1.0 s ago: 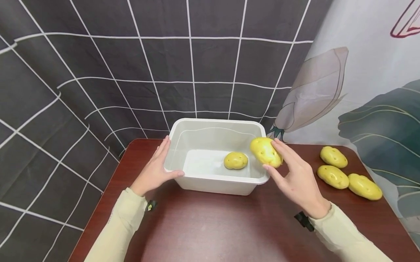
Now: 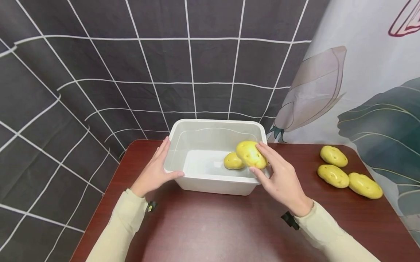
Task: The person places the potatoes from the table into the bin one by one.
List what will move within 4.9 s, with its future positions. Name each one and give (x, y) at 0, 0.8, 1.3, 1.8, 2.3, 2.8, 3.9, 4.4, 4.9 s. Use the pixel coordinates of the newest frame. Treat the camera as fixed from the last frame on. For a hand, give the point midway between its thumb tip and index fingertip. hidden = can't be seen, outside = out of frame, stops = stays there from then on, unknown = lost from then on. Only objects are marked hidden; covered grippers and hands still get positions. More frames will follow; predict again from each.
yellow potato: (251, 155) (242, 157) (240, 158) (238, 160) (237, 165) (218, 161) stops
right hand: (257, 158) (247, 160) (245, 162) (243, 162) (244, 163) (247, 163) (267, 159) (278, 159) (291, 160)

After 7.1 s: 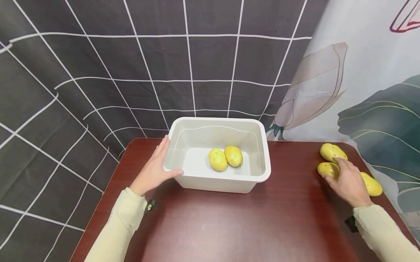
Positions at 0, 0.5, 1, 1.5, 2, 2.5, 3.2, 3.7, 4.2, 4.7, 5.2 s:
yellow potato: (329, 171) (329, 171) (330, 171) (328, 170) (327, 171) (328, 172) (329, 171) (330, 170) (328, 167) (327, 166) (324, 165)

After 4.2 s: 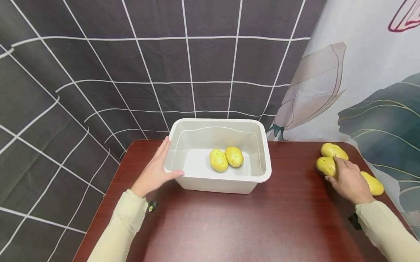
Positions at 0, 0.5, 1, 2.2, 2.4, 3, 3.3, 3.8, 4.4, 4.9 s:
yellow potato: (327, 167) (325, 165) (322, 164) (317, 163) (317, 162) (315, 160) (312, 158) (309, 157) (305, 156) (301, 155)
right hand: (336, 169) (332, 167) (329, 165) (324, 165) (323, 164) (322, 163) (318, 160) (316, 160) (310, 159) (305, 157)

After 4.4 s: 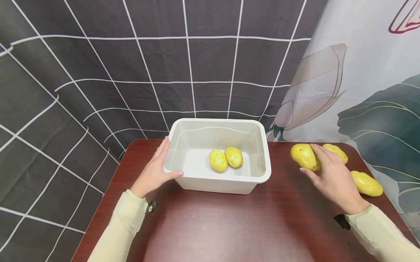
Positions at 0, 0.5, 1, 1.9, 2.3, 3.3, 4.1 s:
yellow potato: (305, 156) (301, 155) (296, 154) (286, 154) (280, 154) (262, 154) (247, 155)
right hand: (310, 159) (305, 158) (300, 157) (291, 156) (283, 157) (266, 156) (250, 157)

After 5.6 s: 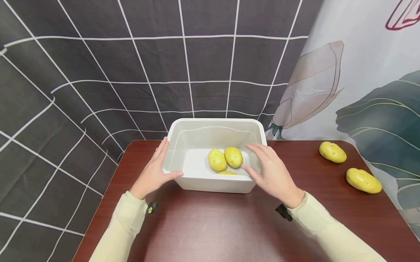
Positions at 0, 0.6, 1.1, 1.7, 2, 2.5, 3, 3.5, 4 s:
yellow potato: (333, 152) (333, 152) (333, 152) (333, 152) (333, 152) (333, 152) (333, 152) (325, 148) (327, 149)
right hand: (248, 156) (266, 152) (278, 148) (301, 145) (311, 143) (322, 143) (327, 144) (334, 146) (339, 150)

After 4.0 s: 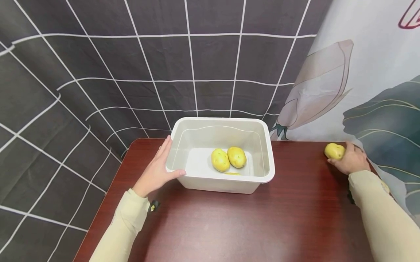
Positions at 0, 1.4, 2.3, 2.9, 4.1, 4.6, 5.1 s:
yellow potato: (335, 151) (336, 149) (332, 143) (326, 141) (321, 140) (319, 142) (313, 143)
right hand: (345, 152) (343, 152) (336, 145) (328, 145) (321, 142) (316, 143) (309, 143)

